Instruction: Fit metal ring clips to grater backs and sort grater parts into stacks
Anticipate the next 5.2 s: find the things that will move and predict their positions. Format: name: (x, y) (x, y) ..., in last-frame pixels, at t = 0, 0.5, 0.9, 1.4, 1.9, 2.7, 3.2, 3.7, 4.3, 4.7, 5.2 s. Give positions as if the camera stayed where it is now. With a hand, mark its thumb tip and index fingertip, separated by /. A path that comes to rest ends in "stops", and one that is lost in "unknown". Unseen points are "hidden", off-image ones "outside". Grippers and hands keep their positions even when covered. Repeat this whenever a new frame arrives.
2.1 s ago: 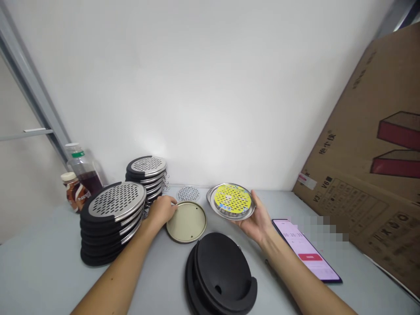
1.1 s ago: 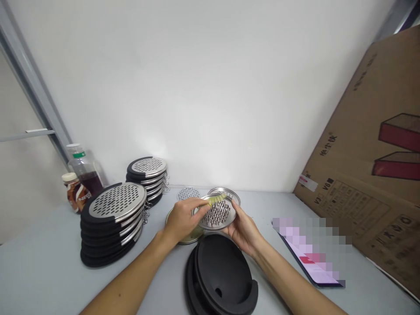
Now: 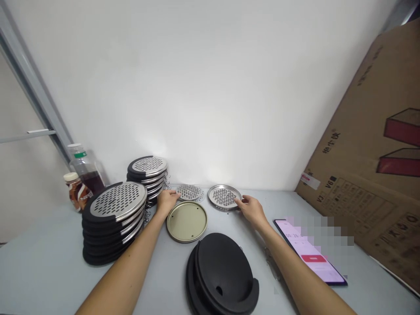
black rubber cover: (100, 211) (100, 211) (100, 211) (98, 210) (207, 213) (229, 231) (246, 266) stops
rimmed steel grater lid: (118, 199) (118, 199) (118, 199) (116, 197) (221, 204) (264, 188) (249, 199) hidden hidden hidden (233, 214)
grey metal backing plate: hidden hidden hidden hidden hidden (254, 186) (253, 197) (235, 221) (235, 223) (232, 219) (214, 197)
left hand: (179, 190)/(177, 189) (185, 188)/(186, 183) (108, 192)/(100, 189) (93, 187)/(92, 189) (201, 182)/(200, 175) (216, 216)/(214, 210) (234, 238)/(228, 205) (246, 239)/(235, 196) (246, 245)/(231, 198) (239, 240)/(234, 200) (203, 196)/(208, 184)
right hand: (234, 197)/(238, 194) (227, 218)/(226, 216) (224, 248)/(224, 242) (223, 226)/(222, 222) (239, 198)/(233, 191) (269, 184)/(268, 181) (249, 190)/(248, 195) unknown

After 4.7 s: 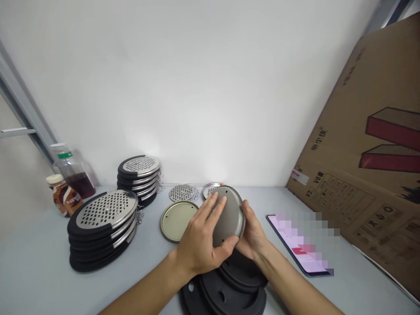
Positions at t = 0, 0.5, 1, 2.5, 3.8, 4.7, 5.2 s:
rimmed steel grater lid: hidden (227, 212) (226, 217) (238, 197) (220, 192) stops
grey metal backing plate: (226, 217) (208, 196) (218, 208) (183, 221) stops
perforated metal disc: hidden (211, 204) hidden (235, 195) (180, 189) (178, 192) (178, 192)
left hand: (233, 238)/(227, 198) (196, 196)/(201, 183) (222, 214)/(213, 189) (171, 206)/(175, 205) (171, 183)/(170, 182) (164, 193)/(161, 184) (88, 204)/(88, 208)
right hand: (242, 199)/(224, 196) (245, 191)/(226, 188) (236, 191)/(217, 192) (249, 193)/(244, 185) (230, 190)/(230, 189) (232, 197)/(232, 193) (228, 198)/(227, 195)

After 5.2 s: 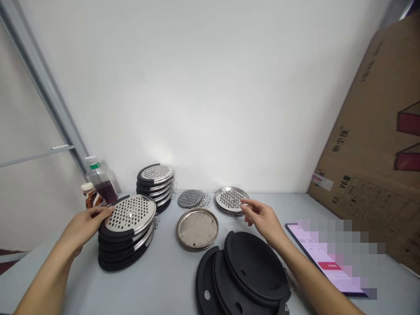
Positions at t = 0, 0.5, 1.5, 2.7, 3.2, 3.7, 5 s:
black rubber cover: (114, 225) (167, 207) (257, 248) (262, 264) stops
rimmed steel grater lid: (131, 214) (181, 194) (297, 190) (274, 212) (262, 208) (252, 204) (223, 196)
red and gold backing plate: hidden hidden (288, 190) (248, 212) hidden hidden (201, 226)
left hand: (113, 208)/(113, 211) (164, 178)/(161, 171) (247, 230)/(248, 223) (251, 233)/(252, 200) unknown
right hand: (241, 204)/(239, 201) (247, 199)/(241, 191) (284, 186)/(286, 190) (278, 198)/(238, 199) unknown

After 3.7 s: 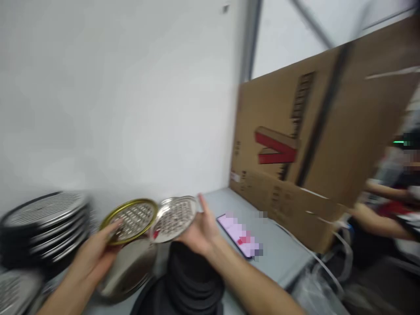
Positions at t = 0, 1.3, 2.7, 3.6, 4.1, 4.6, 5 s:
rimmed steel grater lid: (175, 218) (154, 215) stops
red and gold backing plate: hidden (128, 264) (126, 255) (143, 257) (142, 258) (142, 260) (145, 263)
perforated metal disc: hidden (130, 262) (126, 254) (145, 253) (145, 254) (145, 258) (147, 260)
right hand: (200, 192)/(175, 201) (183, 210)/(185, 200) (173, 212)/(170, 209) (165, 223)/(159, 212) (164, 223)/(158, 214) (164, 226)/(159, 223) (166, 229)/(161, 227)

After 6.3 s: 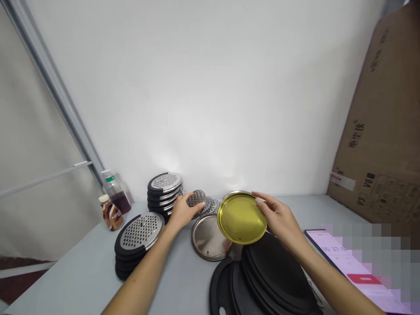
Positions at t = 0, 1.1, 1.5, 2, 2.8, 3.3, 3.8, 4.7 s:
red and gold backing plate: (241, 218) (209, 235) stops
black rubber cover: (127, 243) (127, 243) (130, 244) (134, 245) (165, 221) (237, 228) (251, 226) (298, 296)
rimmed steel grater lid: (142, 231) (142, 231) (144, 231) (147, 231) (180, 206) (248, 215) (265, 201) (249, 209)
left hand: (203, 202)/(194, 193) (128, 225)/(126, 232) (131, 221)/(130, 224) (133, 221)/(129, 220) (166, 193)/(163, 188) (238, 209)/(231, 193) (240, 212)/(229, 196) (235, 218)/(225, 203)
right hand: (255, 199)/(250, 194) (229, 224)/(226, 219) (228, 226)/(224, 225) (232, 211)/(232, 212) (244, 194)/(240, 193) (257, 208)/(255, 201) (276, 192)/(274, 192) (254, 196)/(250, 195)

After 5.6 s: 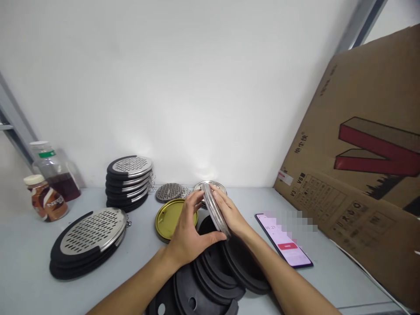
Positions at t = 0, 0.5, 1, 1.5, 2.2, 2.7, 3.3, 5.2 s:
rimmed steel grater lid: (217, 209) (220, 209) (216, 197) (227, 187) (209, 198) (208, 195) (210, 191) (210, 191)
pale gold backing plate: (211, 211) (209, 211) (179, 190) (174, 203) (177, 218) stops
perforated metal disc: hidden hidden (213, 200) (226, 186) (204, 202) (177, 184) (176, 190) (176, 190)
left hand: (222, 233)/(202, 191) (215, 228)/(214, 194) (160, 178)/(175, 177) (164, 191)/(167, 185) (207, 216)/(205, 194) (166, 182)/(170, 187) (162, 192)/(159, 191) unknown
right hand: (214, 193)/(208, 185) (224, 209)/(215, 177) (234, 182)/(216, 183) (239, 184)/(232, 178) (217, 191)/(213, 190) (220, 189)/(217, 189) (221, 190)/(226, 187) (222, 186)/(218, 181)

